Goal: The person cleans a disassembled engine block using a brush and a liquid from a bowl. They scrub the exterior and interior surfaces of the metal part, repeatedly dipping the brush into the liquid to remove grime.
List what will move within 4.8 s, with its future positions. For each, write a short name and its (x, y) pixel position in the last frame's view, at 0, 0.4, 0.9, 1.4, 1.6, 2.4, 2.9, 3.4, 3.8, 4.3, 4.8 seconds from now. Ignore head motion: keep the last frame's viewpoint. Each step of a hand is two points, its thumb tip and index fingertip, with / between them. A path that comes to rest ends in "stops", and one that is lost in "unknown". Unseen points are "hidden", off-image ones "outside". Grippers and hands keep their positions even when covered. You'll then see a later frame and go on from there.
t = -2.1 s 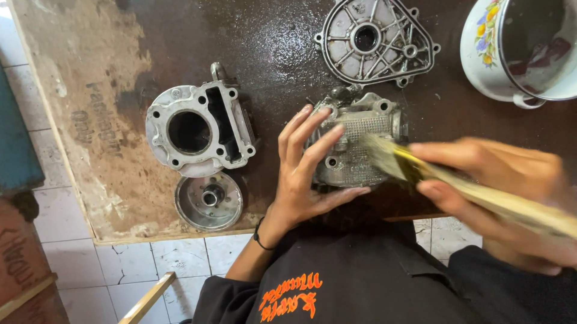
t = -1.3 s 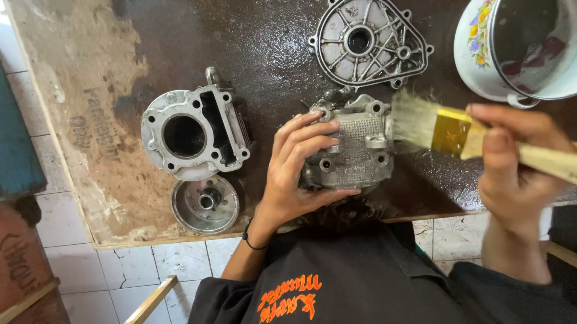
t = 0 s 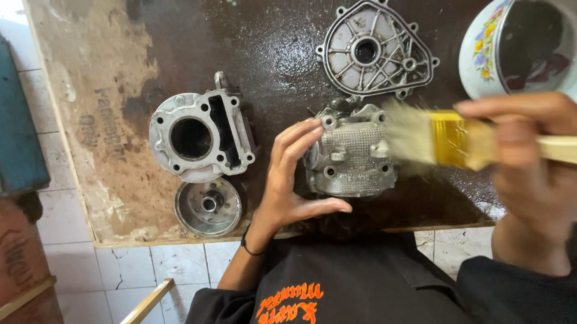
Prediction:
wooden paintbrush with red tip: (509, 144) (450, 143) (408, 134) (436, 142) (452, 140) (404, 149) (460, 162) (387, 264) (458, 235) (451, 238) (460, 252)
left hand: (351, 207)/(319, 132) (340, 191)/(303, 125) (342, 191)/(295, 118) (343, 192)/(299, 118) (343, 195)/(309, 122) (340, 188)/(307, 123) (338, 191)/(312, 122) (340, 189)/(291, 131) (347, 189)/(321, 134) (356, 188)/(337, 145) (337, 194)/(325, 139)
right hand: (500, 119)/(470, 119) (398, 127)/(393, 121) (357, 117)/(352, 107) (392, 160)/(373, 133) (409, 155)/(388, 129) (369, 168)/(346, 141) (403, 170)/(392, 140) (364, 269)/(344, 238) (433, 258)/(407, 221) (417, 246)/(403, 212) (436, 248)/(423, 221)

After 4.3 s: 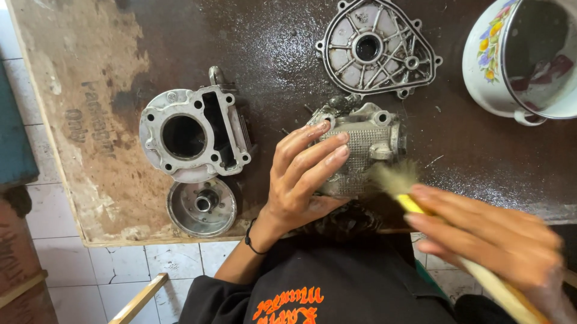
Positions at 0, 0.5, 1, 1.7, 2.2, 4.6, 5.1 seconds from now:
wooden paintbrush with red tip: (455, 248) (463, 260) (440, 263) (394, 257) (458, 268) outside (557, 42)
left hand: (359, 192)/(340, 149) (338, 197)/(327, 141) (331, 199)/(306, 124) (316, 173)/(319, 127) (322, 171)/(316, 131) (343, 187)/(338, 161) (344, 192)/(323, 156)
right hand: (419, 254)/(406, 219) (438, 254)/(426, 227) (412, 260)/(410, 237) (373, 245)/(355, 226) (431, 272)/(422, 250) outside unknown

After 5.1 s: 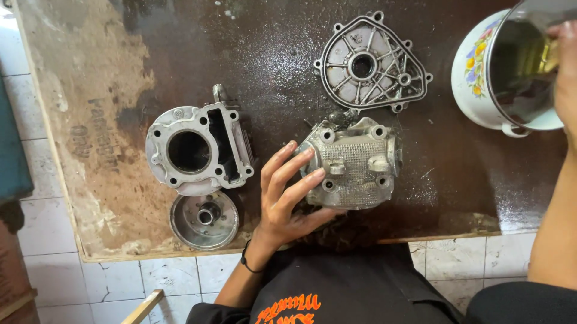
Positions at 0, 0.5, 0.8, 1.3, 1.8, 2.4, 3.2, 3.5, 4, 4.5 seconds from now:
wooden paintbrush with red tip: (527, 71) (467, 116) (413, 156) (388, 128) (403, 112) (359, 145) (279, 184) (234, 159) (251, 210) (251, 229)
textured metal cylinder head: (350, 165) (358, 174) (345, 174) (346, 173) (348, 170) (344, 171) (351, 170) (352, 166) stops
left hand: (340, 205)/(321, 172) (320, 193)/(312, 172) (319, 187)/(296, 144) (335, 192)/(312, 141) (341, 193)/(301, 135) (346, 201)/(294, 134) (341, 196)/(284, 149) (335, 198)/(296, 159) (299, 153)/(284, 146) (279, 184)/(279, 172)

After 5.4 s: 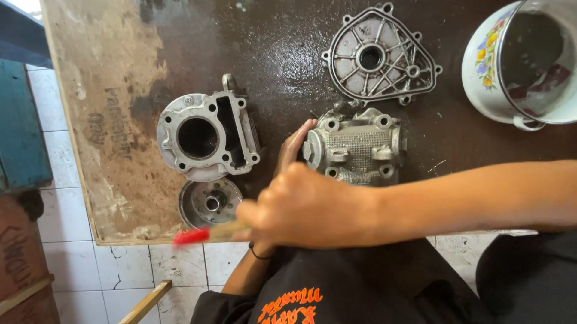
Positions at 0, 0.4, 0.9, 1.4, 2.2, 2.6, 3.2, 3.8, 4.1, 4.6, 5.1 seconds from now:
wooden paintbrush with red tip: (252, 227) (261, 189) (284, 158) (320, 66) (405, 37) (411, 49) (367, 45) (380, 45) (399, 46) (388, 57) (401, 53)
left hand: (310, 157)/(300, 134) (332, 190)/(304, 143) (329, 188)/(301, 131) (333, 194)/(300, 134) (353, 185)/(323, 124) (358, 184)/(330, 131) (355, 178)/(312, 138) (358, 180)/(330, 146) (361, 182)/(347, 156) (344, 185)/(350, 175) (339, 189)/(344, 183)
right hand: (242, 231)/(264, 203) (252, 207)/(274, 181) (274, 190)/(275, 173) (296, 103)/(295, 79) (383, 58)/(383, 53) (386, 57)/(387, 54) (345, 69)/(343, 59) (361, 62)/(361, 58) (374, 55)/(377, 50) (383, 58)/(376, 63) (371, 58)/(372, 55)

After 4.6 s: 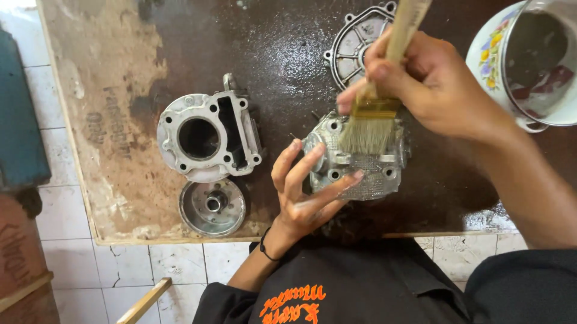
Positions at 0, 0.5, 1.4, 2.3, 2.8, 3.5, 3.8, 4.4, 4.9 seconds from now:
wooden paintbrush with red tip: (392, 59) (406, 54) (413, 58) (423, 64) (435, 39) (369, 59) (364, 67) (391, 51) (409, 45)
left hand: (348, 186)/(353, 176) (342, 190)/(347, 184) (344, 189)/(347, 188) (345, 190)/(348, 189) (344, 190)/(347, 188) (344, 192)/(346, 191) (344, 191)/(346, 189) stops
right hand: (387, 60)/(380, 65) (375, 60)/(376, 56) (386, 54)/(388, 55) (401, 57)/(400, 57) (421, 46)/(419, 48) (350, 72)/(351, 67) (344, 88)/(344, 85) (383, 58)/(380, 58) (398, 40)/(394, 46)

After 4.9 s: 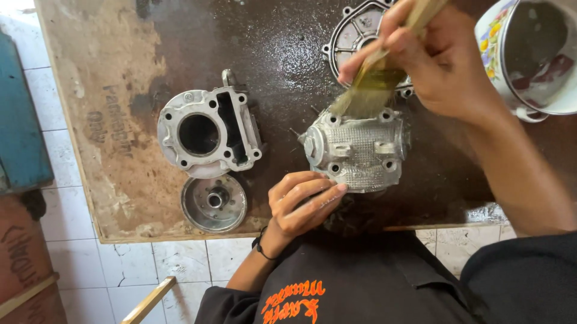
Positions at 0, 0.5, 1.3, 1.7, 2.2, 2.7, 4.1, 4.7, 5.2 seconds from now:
wooden paintbrush with red tip: (403, 36) (408, 41) (340, 42) (355, 40) (405, 32) (427, 63) (458, 144) (415, 108) (445, 131)
textured metal cylinder head: (355, 149) (351, 151) (353, 149) (351, 149) (352, 149) (353, 149) (335, 130) (328, 142) (338, 139)
left hand: (341, 186)/(339, 185) (339, 185)/(338, 184) (338, 186)/(337, 184) (338, 187)/(338, 185) (337, 186)/(336, 185) (336, 184)/(334, 180) (339, 173)/(327, 166) (326, 183)/(322, 164) (325, 153)/(291, 118)
right hand: (391, 32)/(388, 37) (379, 44)/(383, 47) (317, 69)/(319, 64) (333, 51)/(340, 47) (380, 46)/(384, 50) (411, 49)/(404, 56) (442, 141)/(443, 128) (401, 107)/(399, 86) (425, 129)/(423, 122)

